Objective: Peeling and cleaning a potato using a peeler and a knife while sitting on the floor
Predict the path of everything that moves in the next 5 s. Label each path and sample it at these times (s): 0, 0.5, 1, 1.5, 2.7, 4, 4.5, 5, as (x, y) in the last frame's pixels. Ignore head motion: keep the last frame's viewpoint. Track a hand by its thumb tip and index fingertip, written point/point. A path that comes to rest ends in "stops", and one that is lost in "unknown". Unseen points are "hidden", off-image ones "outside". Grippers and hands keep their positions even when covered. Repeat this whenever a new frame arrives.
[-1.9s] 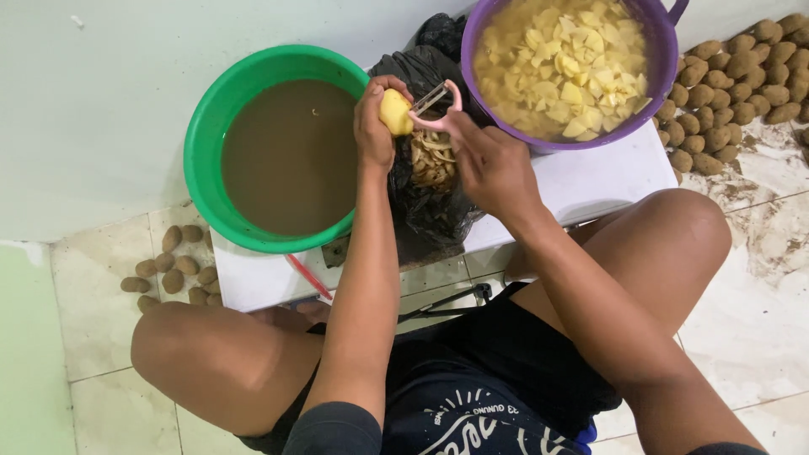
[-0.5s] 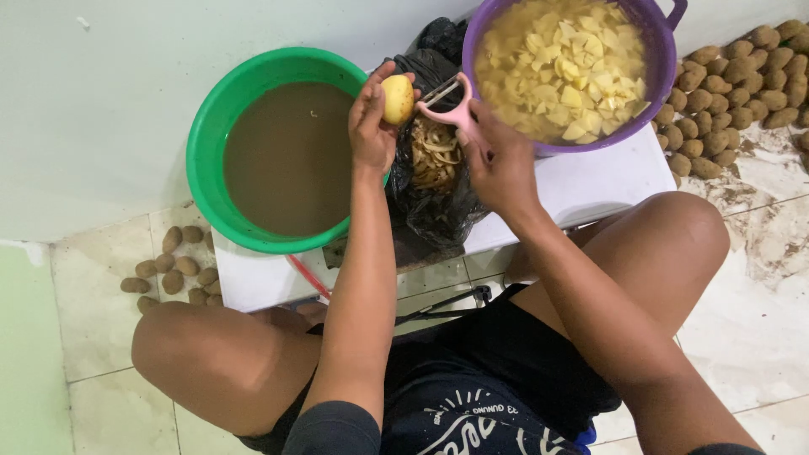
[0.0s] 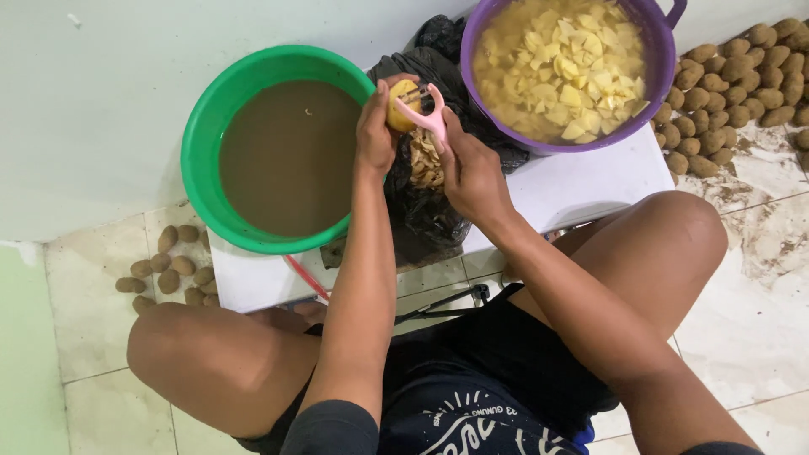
left hand: (378, 85)/(413, 79) (393, 94)/(411, 78) (370, 85)/(407, 90) (362, 86)/(399, 92) (383, 93)/(408, 89) (372, 89)/(400, 87) (371, 90)/(400, 86) (372, 89)/(398, 79)
right hand: (442, 147)/(447, 113) (441, 136)/(443, 94) (433, 147)/(434, 103) (419, 156)/(424, 116) (434, 147)/(441, 109) (429, 157)/(432, 118) stops

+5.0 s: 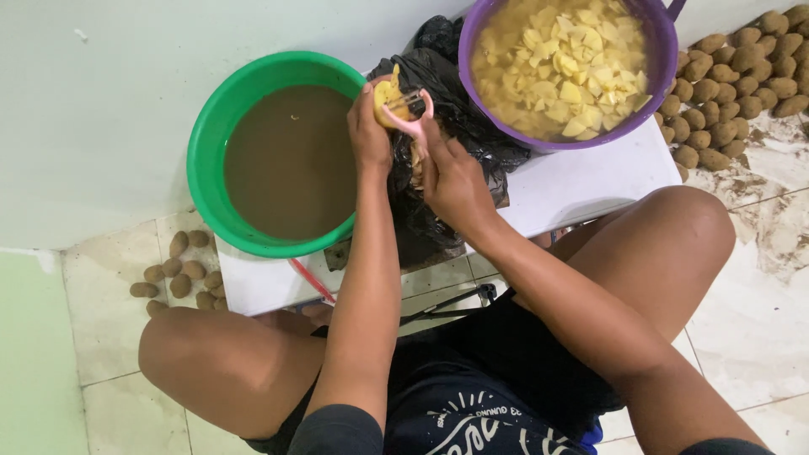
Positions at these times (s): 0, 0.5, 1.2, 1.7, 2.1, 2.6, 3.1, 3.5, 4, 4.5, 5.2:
left hand: (367, 89)/(393, 79) (367, 90)/(391, 88) (365, 87)/(387, 84) (365, 91)/(384, 90) (356, 94)/(375, 92) (373, 90)/(394, 93) (370, 88)/(388, 90) (368, 90)/(386, 92) (369, 88)/(387, 94) (365, 88)/(380, 95) (368, 88)/(380, 97)

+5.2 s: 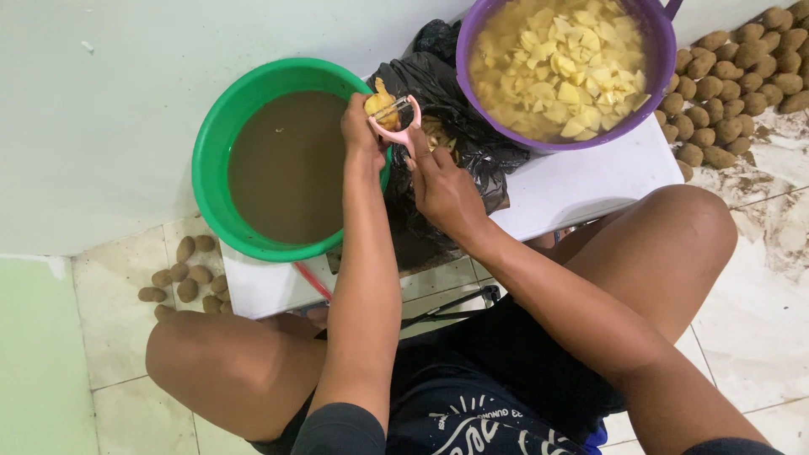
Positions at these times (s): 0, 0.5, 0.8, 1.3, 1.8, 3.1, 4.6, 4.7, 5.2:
pink Y-shaped peeler: (402, 133) (404, 134) (402, 149) (445, 134) (442, 115) (411, 139) (409, 117) (409, 117) (407, 126)
left hand: (366, 91)/(378, 100) (361, 94)/(375, 99) (354, 93)/(367, 95) (363, 98)/(387, 86) (369, 98)/(401, 93) (359, 97)/(377, 96) (370, 102)/(396, 90) stops
right hand: (412, 162)/(412, 125) (412, 165)/(413, 126) (410, 177)/(411, 140) (451, 168)/(448, 131) (459, 138)/(462, 105) (426, 165)/(422, 133) (428, 145)/(421, 112) (426, 148)/(418, 112) (421, 157)/(415, 120)

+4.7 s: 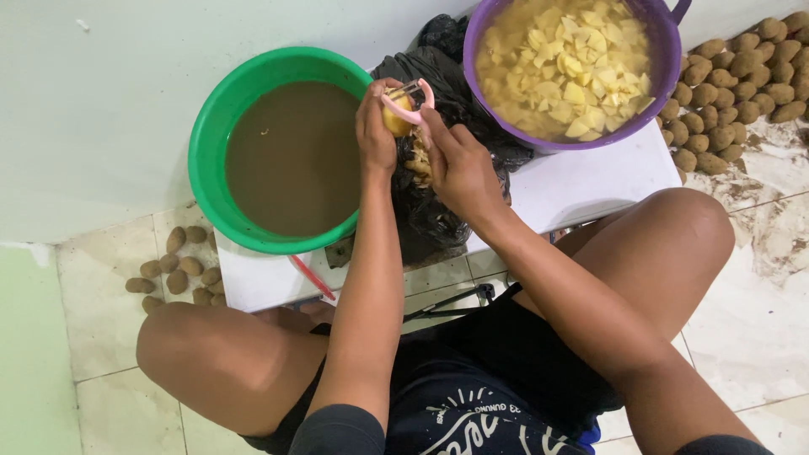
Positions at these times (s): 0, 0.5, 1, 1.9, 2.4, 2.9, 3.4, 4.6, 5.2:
pink Y-shaped peeler: (415, 114) (412, 123) (409, 129) (416, 125) (418, 128) (416, 130) (416, 132) (458, 125) (429, 106)
right hand: (431, 146)/(425, 109) (425, 155)/(420, 118) (420, 159)/(419, 125) (429, 155)/(424, 119) (431, 163)/(428, 126) (430, 157)/(429, 122) (427, 158)/(426, 120) (474, 143)/(472, 107) (443, 127)/(440, 102)

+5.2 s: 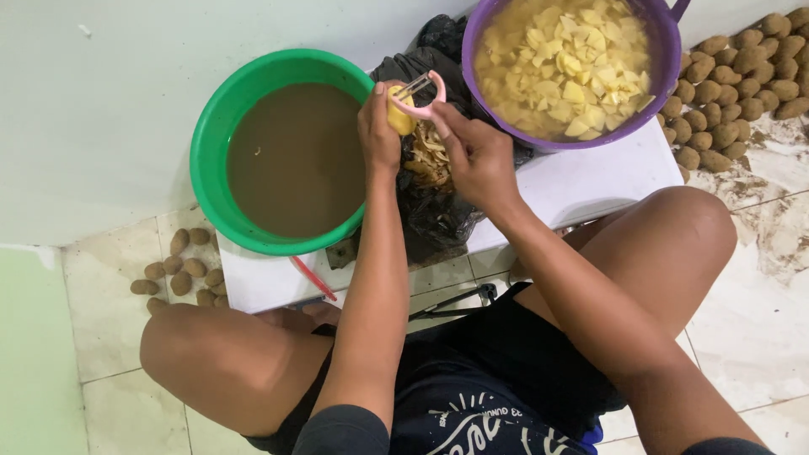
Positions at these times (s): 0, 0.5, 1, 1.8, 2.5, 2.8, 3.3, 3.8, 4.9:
pink Y-shaped peeler: (426, 109) (419, 118) (416, 126) (458, 127) (423, 111) (420, 117) (414, 123) (420, 119) (412, 126)
left hand: (377, 91)/(407, 90) (375, 94)/(404, 94) (358, 89)/(390, 90) (368, 88)/(385, 70) (380, 90)/(407, 90) (376, 89)/(407, 93) (372, 93)/(403, 86) (379, 94)/(403, 91) (365, 88)/(390, 87)
right hand: (441, 129)/(437, 104) (437, 149)/(430, 112) (427, 153)/(418, 122) (477, 151)/(474, 111) (436, 137)/(431, 104) (434, 151)/(427, 113) (430, 156)/(423, 118) (431, 149)/(427, 112) (426, 158)/(418, 119)

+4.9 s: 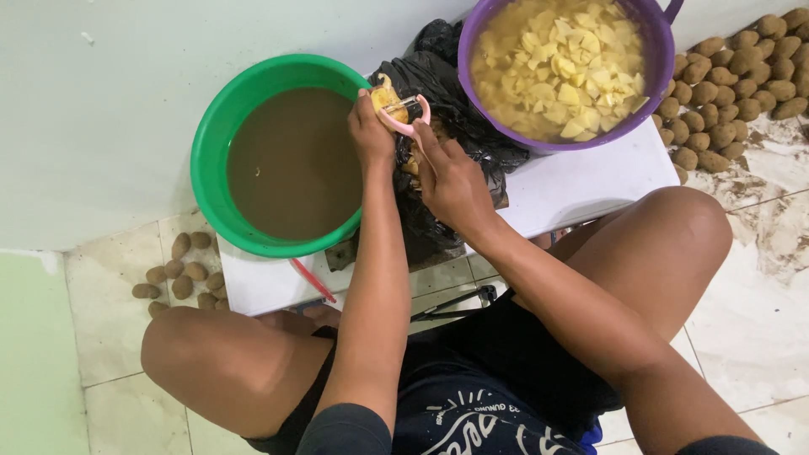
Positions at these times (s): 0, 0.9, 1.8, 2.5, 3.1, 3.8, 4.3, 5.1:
partly peeled yellow potato: (387, 106) (391, 105) (388, 102) (391, 107) (384, 100) (396, 114) (400, 116) (388, 113)
pink Y-shaped peeler: (410, 128) (410, 126) (411, 129) (413, 127) (414, 132) (429, 119) (417, 124) (410, 139)
left hand: (363, 91)/(388, 89) (367, 87)/(391, 88) (361, 89)/(385, 92) (370, 90)/(390, 96) (358, 88)/(383, 90) (379, 105)/(408, 94) (380, 107)/(408, 98) (365, 106)/(394, 97)
right hand: (423, 159)/(415, 120) (424, 160)/(419, 122) (423, 163)/(418, 126) (428, 160)/(423, 124) (432, 163)/(423, 127) (443, 145)/(439, 113) (432, 155)/(421, 122) (427, 172)/(417, 137)

